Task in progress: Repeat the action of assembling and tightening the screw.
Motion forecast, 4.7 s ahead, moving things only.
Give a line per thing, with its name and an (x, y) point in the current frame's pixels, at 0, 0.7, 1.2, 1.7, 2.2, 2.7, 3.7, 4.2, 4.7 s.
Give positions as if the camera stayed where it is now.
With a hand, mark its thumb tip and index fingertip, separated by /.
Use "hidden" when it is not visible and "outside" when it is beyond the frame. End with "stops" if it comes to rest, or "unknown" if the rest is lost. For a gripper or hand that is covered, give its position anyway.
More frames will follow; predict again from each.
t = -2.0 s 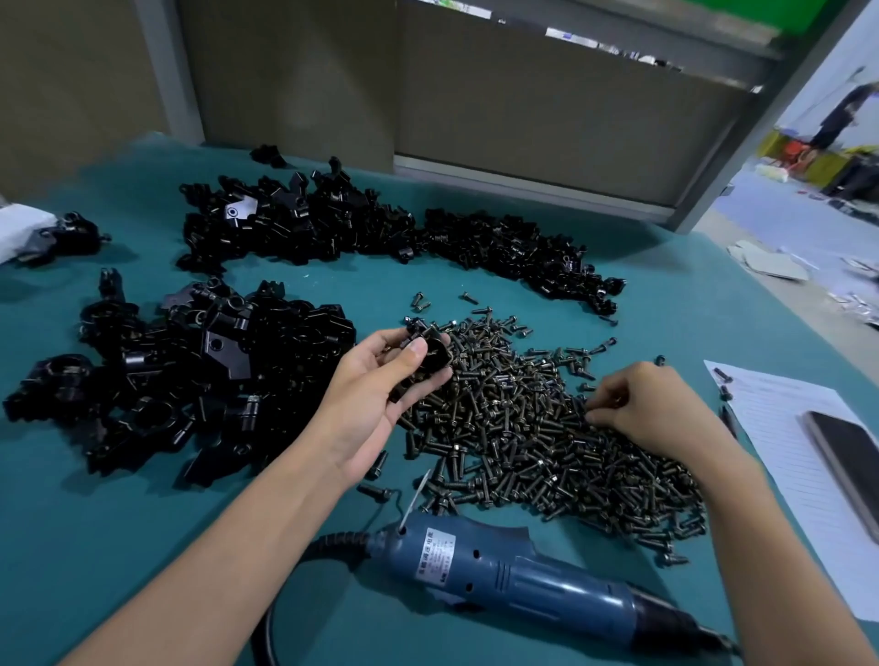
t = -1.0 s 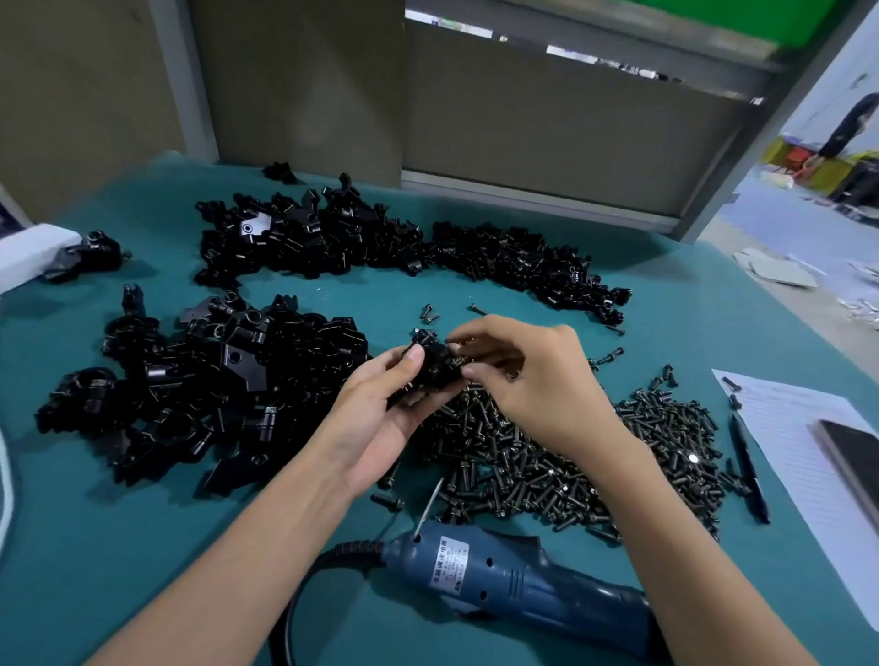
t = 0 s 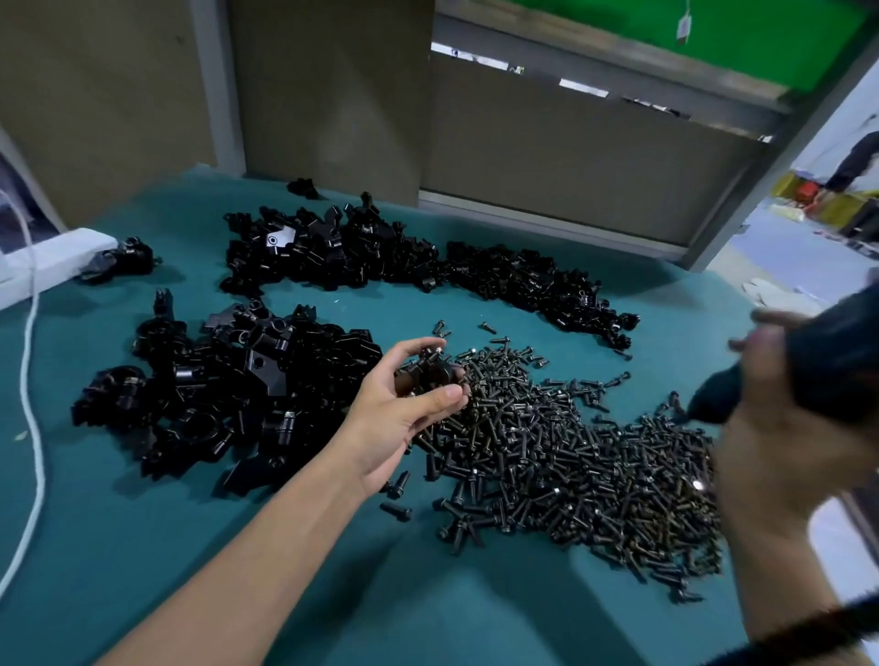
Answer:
blue electric screwdriver: (824, 364) (649, 279) (649, 274) (645, 273) (645, 274) (642, 270) (658, 257) (667, 259) (677, 262)
black clamp bracket assembly: (431, 376) (438, 379) (441, 386) (443, 386) (444, 388) (444, 390) (454, 392) (442, 378) (440, 382)
left hand: (459, 394)/(448, 344) (466, 407)/(464, 346) (470, 416)/(470, 355) (482, 418)/(473, 358) (475, 418)/(469, 363) (477, 421)/(471, 364) (479, 422)/(479, 372) (470, 411)/(470, 364) (467, 412)/(468, 369)
right hand: (755, 424)/(763, 373) (639, 232)/(646, 249) (635, 227)/(640, 242) (633, 228)/(635, 245) (629, 229)/(633, 242) (628, 225)/(628, 241) (642, 219)/(635, 220) unknown

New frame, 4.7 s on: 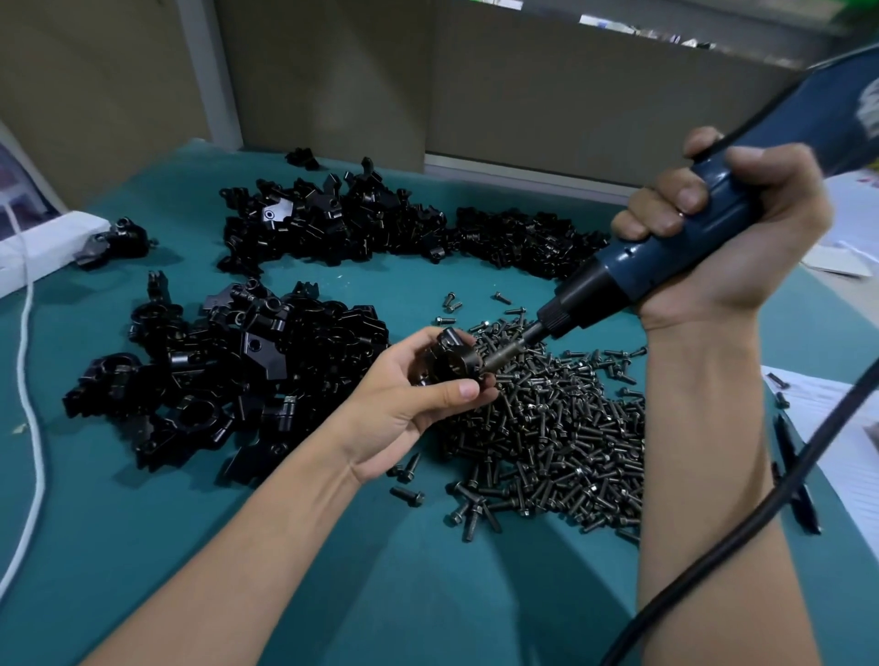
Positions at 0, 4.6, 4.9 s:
blue electric screwdriver: (717, 213) (461, 563) (461, 563)

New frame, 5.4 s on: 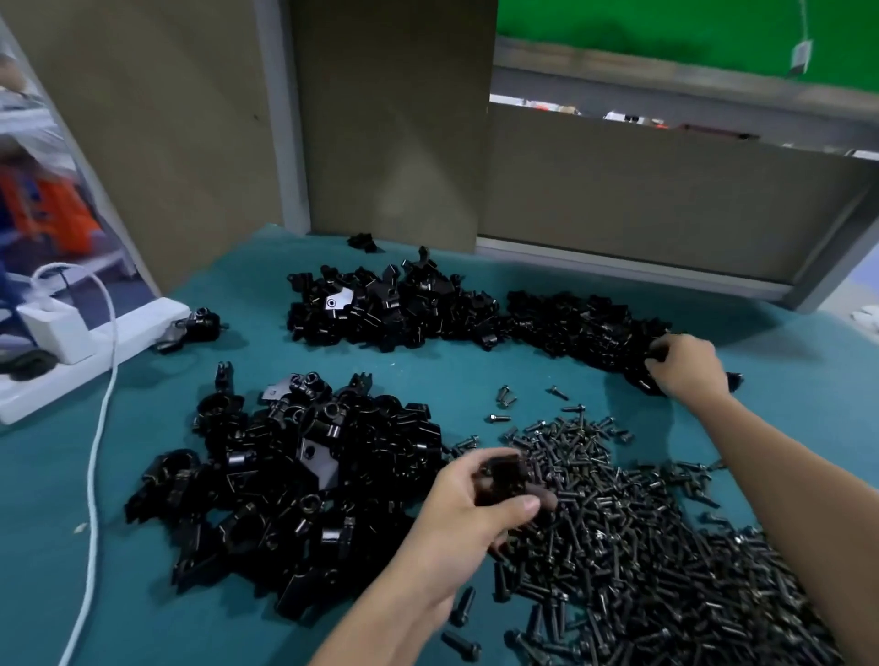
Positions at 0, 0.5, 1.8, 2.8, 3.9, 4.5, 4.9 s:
small black clamp cap: hidden (664, 345) (520, 443) (519, 454) (518, 453) (526, 458) (531, 462)
dark metal screw: hidden hidden hidden hidden hidden (618, 452) (539, 448)
left hand: (532, 503)/(523, 454) (527, 471)/(553, 452) (511, 448)/(520, 430) (511, 458)/(508, 450) (509, 453)/(512, 443) (517, 457)/(519, 449) (526, 464)/(526, 455)
right hand: (655, 362)/(656, 349) (662, 346)/(657, 338) (517, 463)/(513, 413) (741, 508)/(708, 491) (676, 524)/(653, 518) (609, 458)/(618, 454) (547, 443)/(550, 441)

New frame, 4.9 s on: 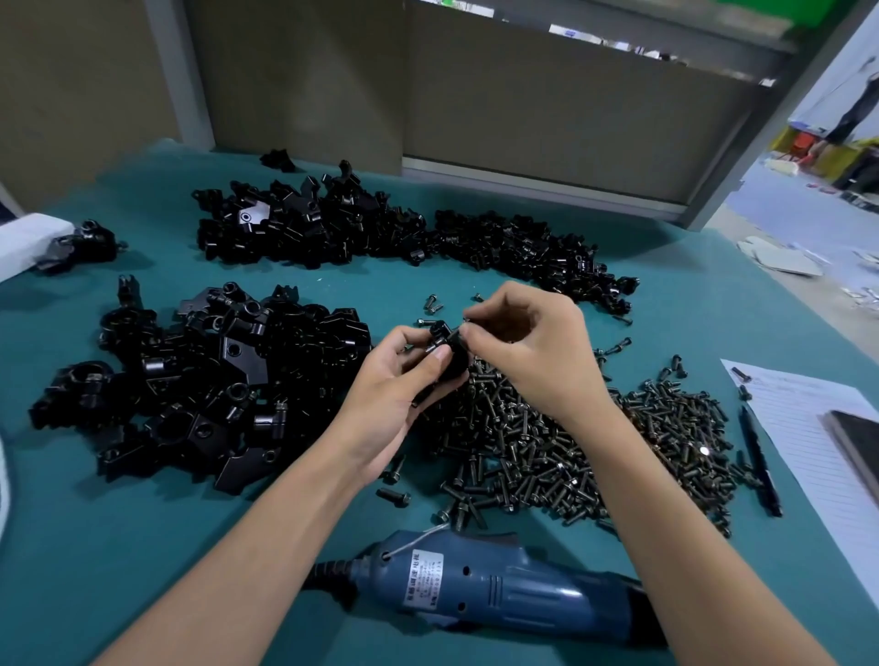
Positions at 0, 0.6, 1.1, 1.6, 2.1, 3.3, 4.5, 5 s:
blue electric screwdriver: (536, 595) (536, 595) (536, 595) (536, 595) (536, 595) (690, 246) (625, 231) (628, 226)
small black clamp cap: (452, 347) (445, 345) (442, 344) (450, 347) (446, 344) (434, 351) (443, 358) (443, 358)
dark metal screw: hidden hidden (519, 425) (468, 344) (464, 345) hidden hidden hidden
left hand: (446, 349)/(447, 344) (436, 339)/(439, 338) (432, 339)/(436, 337) (427, 334)/(444, 337) (428, 337)/(445, 337) (458, 389)/(455, 334) (464, 401)/(462, 341) (469, 399)/(464, 341)
right hand: (464, 329)/(466, 324) (507, 337)/(489, 328) (510, 426)/(517, 419) (480, 345)/(467, 336) (488, 393)/(470, 343) (687, 200)/(694, 220) (597, 181)/(611, 198) (603, 178)/(615, 194)

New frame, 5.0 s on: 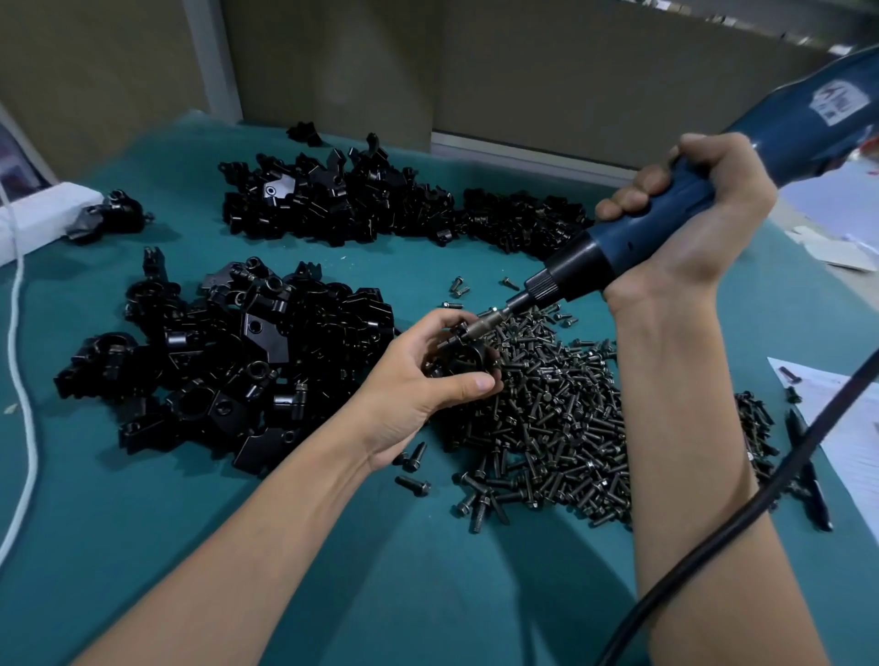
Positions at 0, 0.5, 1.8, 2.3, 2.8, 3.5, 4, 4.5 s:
blue electric screwdriver: (683, 206) (684, 202) hidden hidden (689, 195) (697, 198) (698, 205) (723, 195)
black metal bracket: (460, 356) (460, 359) (464, 354) (466, 358) (462, 354) (472, 361) (458, 351) (442, 338)
small black clamp cap: (467, 345) (466, 346) (470, 343) (472, 345) (466, 342) (476, 347) (465, 338) (453, 328)
left hand: (493, 390)/(490, 328) (494, 394)/(486, 333) (496, 390)/(488, 338) (492, 387)/(498, 355) (487, 374)/(487, 316) (504, 382)/(506, 330) (505, 365)/(490, 320) (481, 356)/(467, 313)

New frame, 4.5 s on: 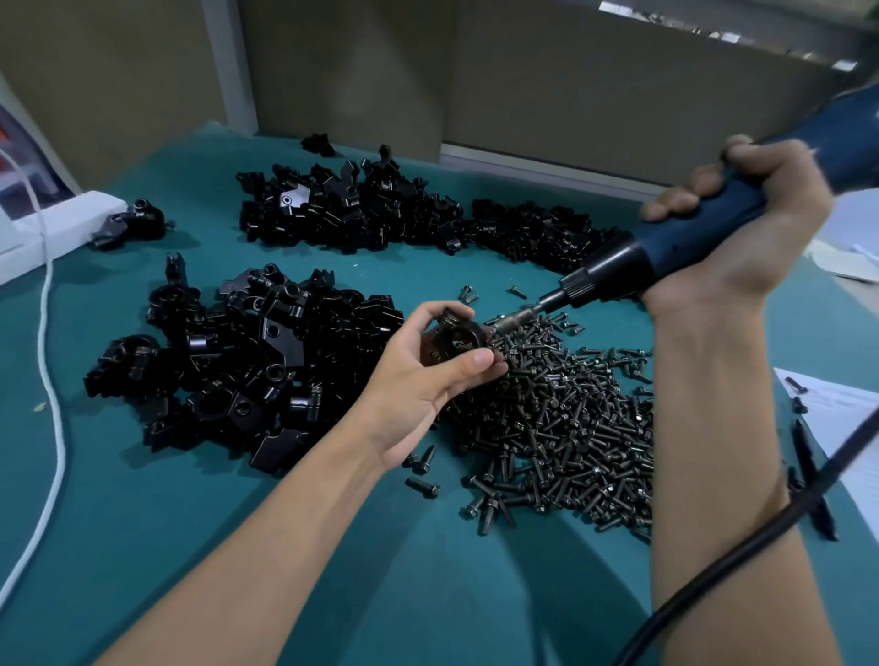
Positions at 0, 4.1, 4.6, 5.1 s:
blue electric screwdriver: (728, 209) (509, 550) hidden hidden
left hand: (493, 361)/(479, 320) (323, 184)/(313, 178) (320, 195)/(343, 182) (358, 180)/(349, 164)

